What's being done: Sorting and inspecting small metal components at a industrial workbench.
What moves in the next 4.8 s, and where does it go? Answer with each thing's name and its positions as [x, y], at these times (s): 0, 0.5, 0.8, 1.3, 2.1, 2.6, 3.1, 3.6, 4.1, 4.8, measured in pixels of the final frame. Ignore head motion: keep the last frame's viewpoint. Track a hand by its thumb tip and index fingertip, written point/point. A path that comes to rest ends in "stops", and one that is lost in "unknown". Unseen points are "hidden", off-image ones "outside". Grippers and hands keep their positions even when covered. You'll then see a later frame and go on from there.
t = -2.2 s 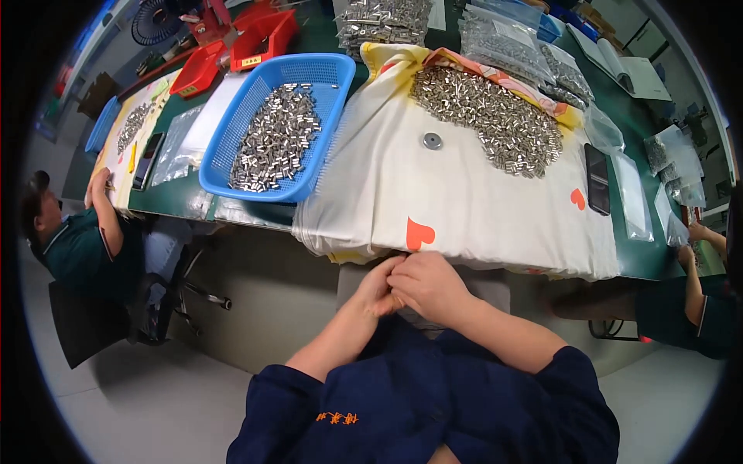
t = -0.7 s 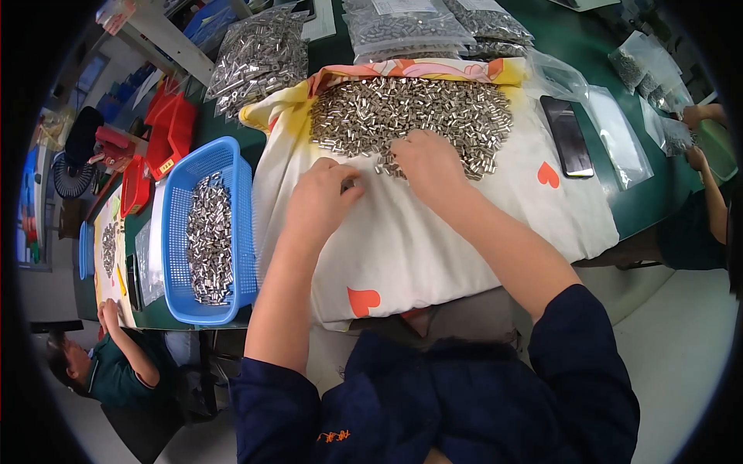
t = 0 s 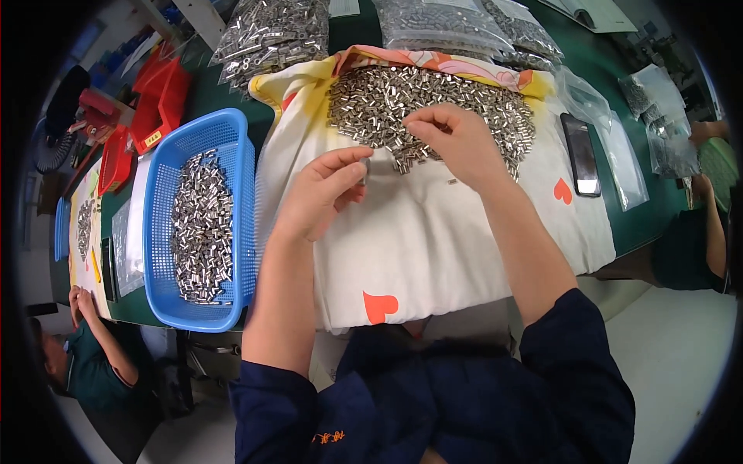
round steel ring gauge: [363, 169] [383, 179] [384, 181] [381, 193] [382, 183] [384, 193] [388, 208] [382, 187] [382, 184] [386, 197]
small metal sleeve: hidden hidden hidden hidden [390, 181] [390, 190] [397, 237] stops
small metal sleeve: hidden hidden hidden hidden hidden hidden hidden [389, 184] [386, 182] [367, 268]
left hand: [361, 169]/[366, 156] [378, 186]/[385, 161] [380, 187]/[386, 163] [377, 195]/[385, 180] [376, 187]/[383, 166] [382, 198]/[389, 180] [380, 217]/[390, 192] [379, 197]/[383, 173] [380, 195]/[383, 172] [382, 211]/[387, 186]
right hand: [411, 136]/[409, 134] [401, 178]/[397, 172] [401, 181]/[398, 175] [413, 171]/[410, 164] [400, 185]/[394, 177] [400, 188]/[398, 182] [418, 175]/[421, 170] [401, 188]/[397, 182] [401, 185]/[399, 180] [404, 172]/[401, 164]

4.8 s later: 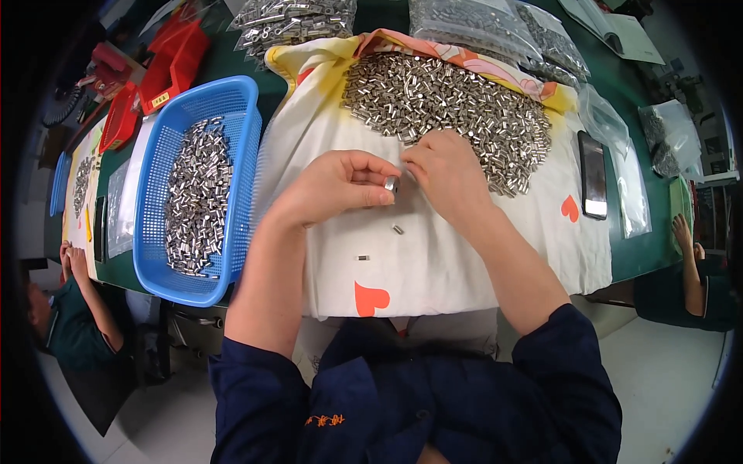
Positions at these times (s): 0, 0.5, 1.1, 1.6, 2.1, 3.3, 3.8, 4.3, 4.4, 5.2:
round steel ring gauge: [391, 187] [390, 172] [390, 166] [391, 170] [392, 198] [390, 173] [392, 169] [379, 144] [379, 145] [391, 163]
small metal sleeve: hidden [398, 170] [397, 165] [396, 170] hidden [399, 268] [388, 261] [387, 258] [387, 257] [386, 251]
small metal sleeve: hidden hidden hidden hidden hidden [396, 173] [375, 212] [373, 214] [373, 214] [379, 221]
left hand: [386, 200]/[395, 176] [386, 180]/[391, 160] [386, 173]/[392, 153] [388, 181]/[392, 160] [385, 208]/[396, 186] [386, 185]/[393, 162] [385, 177]/[392, 157] [373, 143]/[379, 129] [375, 146]/[379, 131] [387, 171]/[393, 147]
right hand: [414, 164]/[411, 155] [407, 172]/[406, 166] [410, 171]/[404, 161] [408, 175]/[407, 171] [431, 156]/[429, 151] [408, 179]/[408, 172] [403, 259]/[411, 244] [367, 249]/[364, 227] [371, 245]/[368, 230] [415, 165]/[415, 161]

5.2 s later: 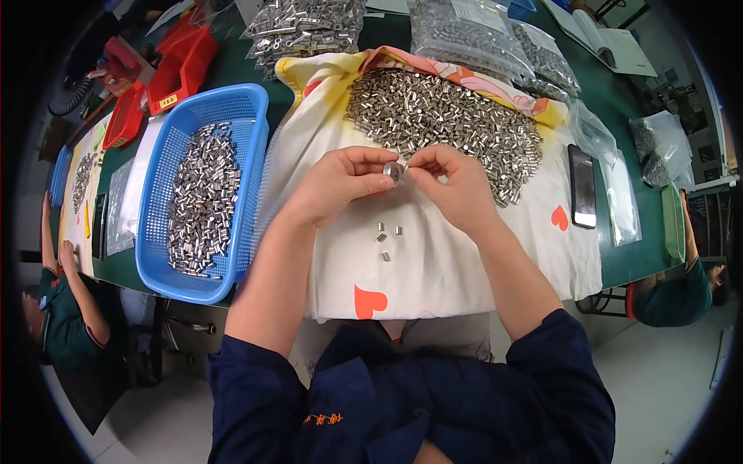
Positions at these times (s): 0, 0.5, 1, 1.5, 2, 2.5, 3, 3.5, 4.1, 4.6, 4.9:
round steel ring gauge: [392, 173] [395, 178] [398, 209] [391, 179] [387, 178] [389, 197] [385, 181] [389, 180] [389, 193] [389, 181] [388, 174]
small metal sleeve: [405, 168] [401, 178] [392, 198] [384, 217] stops
small metal sleeve: hidden hidden hidden hidden hidden hidden [395, 178] [398, 179] [376, 199] [358, 215] [358, 215]
left hand: [389, 180]/[394, 158] [393, 188]/[396, 167] [392, 217]/[401, 199] [390, 189]/[394, 169] [386, 190]/[388, 167] [383, 207]/[393, 186] [383, 188]/[388, 166] [386, 188]/[390, 166] [390, 203]/[395, 184] [388, 193]/[392, 174] [386, 184]/[389, 163]
right hand: [414, 175]/[415, 171] [409, 184]/[409, 175] [421, 162]/[422, 156] [411, 181]/[410, 176] [404, 187]/[407, 178] [426, 164]/[427, 162] [411, 180]/[405, 175] [409, 186]/[408, 180] [416, 173]/[413, 162] [414, 166]/[414, 161] [407, 181]/[405, 176]

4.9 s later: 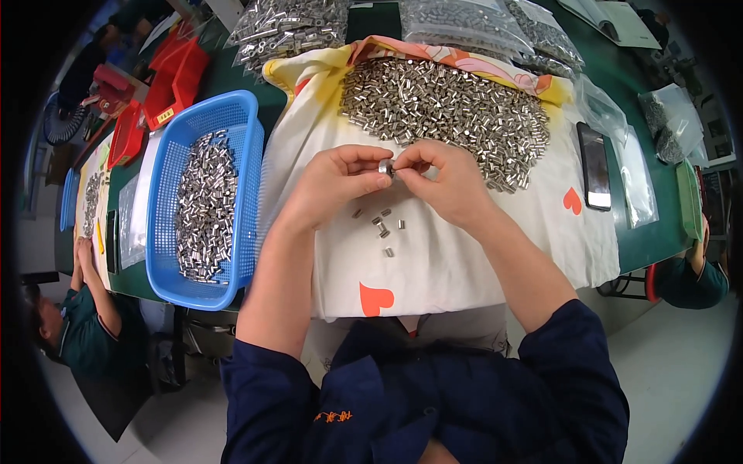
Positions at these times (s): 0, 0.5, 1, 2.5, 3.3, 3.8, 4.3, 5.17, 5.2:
round steel ring gauge: [385, 168] [391, 189] [391, 180] [389, 177] [388, 173] [395, 186] [387, 168] stops
left hand: [383, 179]/[386, 156] [390, 201]/[397, 179] [391, 197]/[397, 174] [389, 193]/[395, 169] [388, 185]/[392, 162] [392, 201]/[399, 180] [386, 182]/[390, 157] stops
right hand: [405, 174]/[402, 169] [412, 175]/[414, 168] [433, 163]/[432, 159] [430, 158]/[431, 154] [404, 179]/[405, 173] [413, 152]/[410, 147] [404, 175]/[401, 167] stops

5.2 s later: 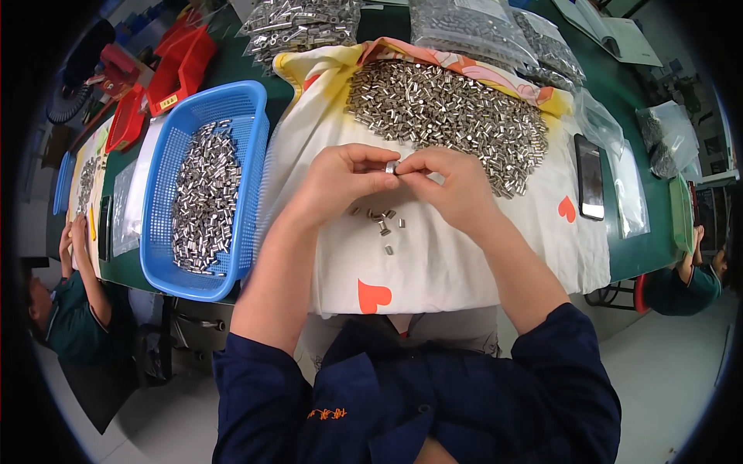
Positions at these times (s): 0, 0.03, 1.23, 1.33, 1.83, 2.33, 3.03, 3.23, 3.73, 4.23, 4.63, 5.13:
round steel ring gauge: [391, 169] [390, 170] [394, 169] [392, 172] [390, 180] [396, 192] [391, 166] [392, 170] [393, 188] [394, 186] [393, 183] [391, 168]
left hand: [392, 181]/[395, 161] [392, 181]/[395, 161] [392, 181]/[394, 158] [392, 183]/[393, 163] [389, 191]/[393, 171] [395, 205]/[401, 186] [388, 177]/[391, 156] [389, 181]/[393, 159] [391, 197]/[398, 178] [395, 200]/[400, 181] [391, 196]/[399, 176] [388, 180]/[394, 159]
right hand: [409, 178]/[409, 171] [410, 178]/[409, 171] [409, 174]/[408, 169] [406, 177]/[408, 173] [404, 182]/[405, 173] [413, 153]/[414, 149] [404, 175]/[404, 170] [404, 177]/[405, 171] [423, 160]/[424, 152] [427, 159]/[427, 156] [426, 164]/[426, 162] [415, 171]/[413, 167]

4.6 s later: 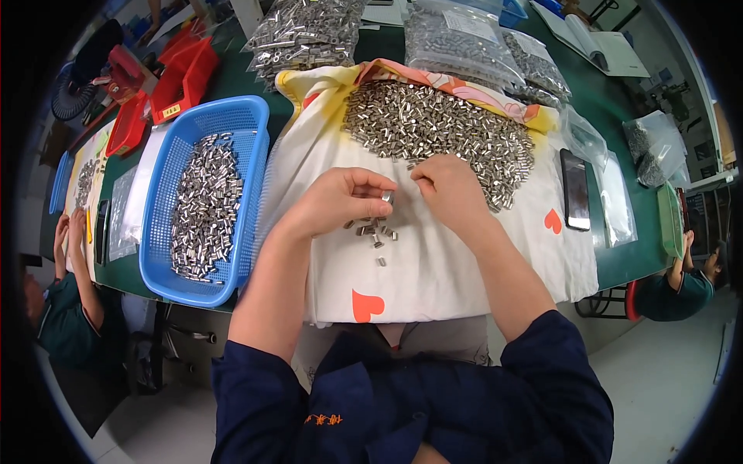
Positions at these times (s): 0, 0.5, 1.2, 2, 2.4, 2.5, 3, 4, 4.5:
round steel ring gauge: [387, 198] [385, 184] [386, 183] [385, 185] [387, 182] [386, 184] [390, 201] [387, 182] [391, 206]
left hand: [385, 211]/[392, 191] [382, 195]/[387, 176] [382, 194]/[387, 174] [382, 198]/[389, 179] [384, 194]/[389, 175] [385, 195]/[388, 177] [385, 214]/[393, 195] [386, 193]/[389, 173] [390, 215]/[395, 197]
right hand: [418, 180]/[418, 179] [408, 187]/[406, 183] [404, 190]/[403, 186] [414, 173]/[413, 168] [399, 189]/[402, 183] [399, 189]/[403, 181] [431, 167]/[431, 162] [402, 190]/[402, 187] [423, 173]/[420, 167]

